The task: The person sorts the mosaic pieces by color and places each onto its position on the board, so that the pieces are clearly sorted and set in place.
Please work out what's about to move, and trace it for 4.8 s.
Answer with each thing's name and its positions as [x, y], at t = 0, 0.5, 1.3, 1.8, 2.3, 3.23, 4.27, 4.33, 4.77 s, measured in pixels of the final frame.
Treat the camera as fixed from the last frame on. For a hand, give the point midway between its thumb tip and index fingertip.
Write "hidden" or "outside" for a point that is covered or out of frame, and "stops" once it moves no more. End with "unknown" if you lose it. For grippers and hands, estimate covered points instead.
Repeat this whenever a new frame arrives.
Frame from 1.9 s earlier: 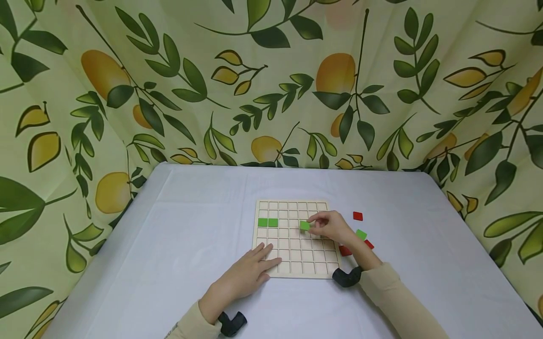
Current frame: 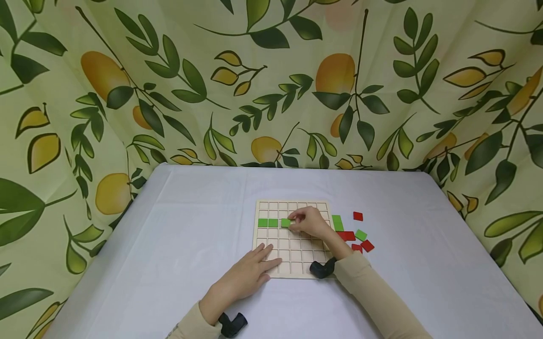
right hand: [291, 226] [290, 225] [289, 225] [295, 226] [305, 227] [335, 232] [362, 234] [363, 235] [367, 236]

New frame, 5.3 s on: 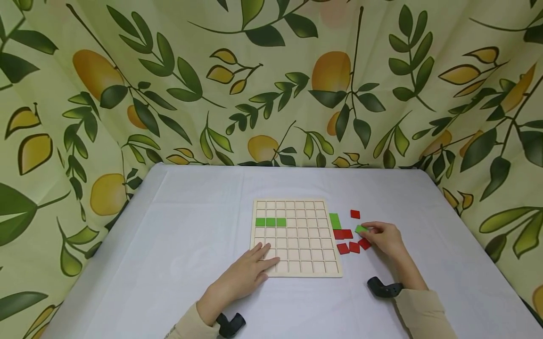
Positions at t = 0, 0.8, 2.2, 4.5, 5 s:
green square mosaic tile: [361, 229] [361, 229] [356, 227] [320, 225] [314, 225]
right hand: [367, 231] [372, 234] [366, 230] [327, 228] [322, 228]

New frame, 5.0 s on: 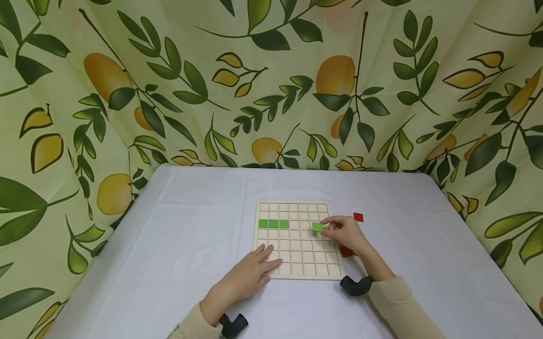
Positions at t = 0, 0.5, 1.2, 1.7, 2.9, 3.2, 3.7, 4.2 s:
green square mosaic tile: [317, 227] [312, 226] [305, 225] [301, 224] [295, 223] stops
right hand: [325, 230] [318, 230] [312, 227] [307, 227] [301, 226] stops

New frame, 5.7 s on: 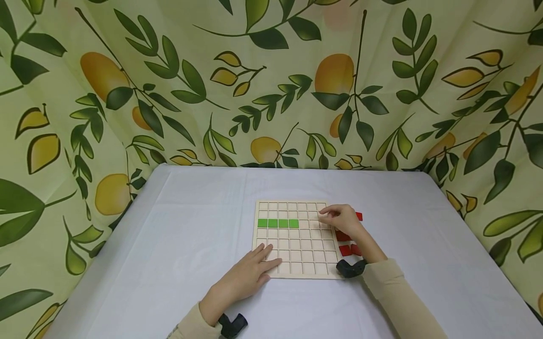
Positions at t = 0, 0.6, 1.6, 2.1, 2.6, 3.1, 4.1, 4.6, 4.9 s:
right hand: [324, 218] [336, 215] [343, 219] stops

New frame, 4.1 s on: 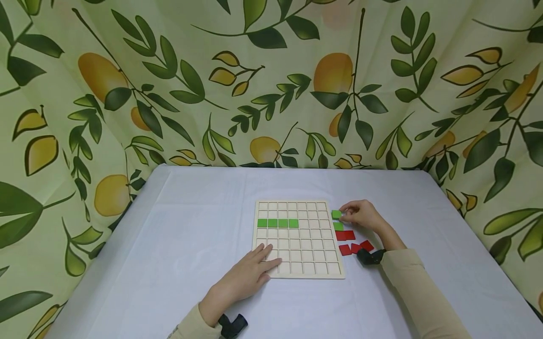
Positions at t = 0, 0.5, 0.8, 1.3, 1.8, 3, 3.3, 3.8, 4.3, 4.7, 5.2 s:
green square mosaic tile: [337, 215] [338, 215] [336, 217] [331, 219] [326, 220] [314, 221] [312, 221] [307, 221] stops
right hand: [344, 216] [346, 217] [344, 219] [338, 222] [333, 223] [321, 224] [318, 225] [313, 224] stops

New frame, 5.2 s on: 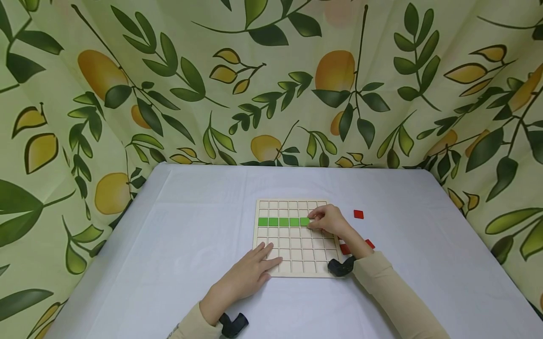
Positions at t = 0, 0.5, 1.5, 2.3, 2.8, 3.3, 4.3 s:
right hand: [311, 224] [311, 225] [319, 219] [328, 218] [336, 218] [341, 221] [343, 225]

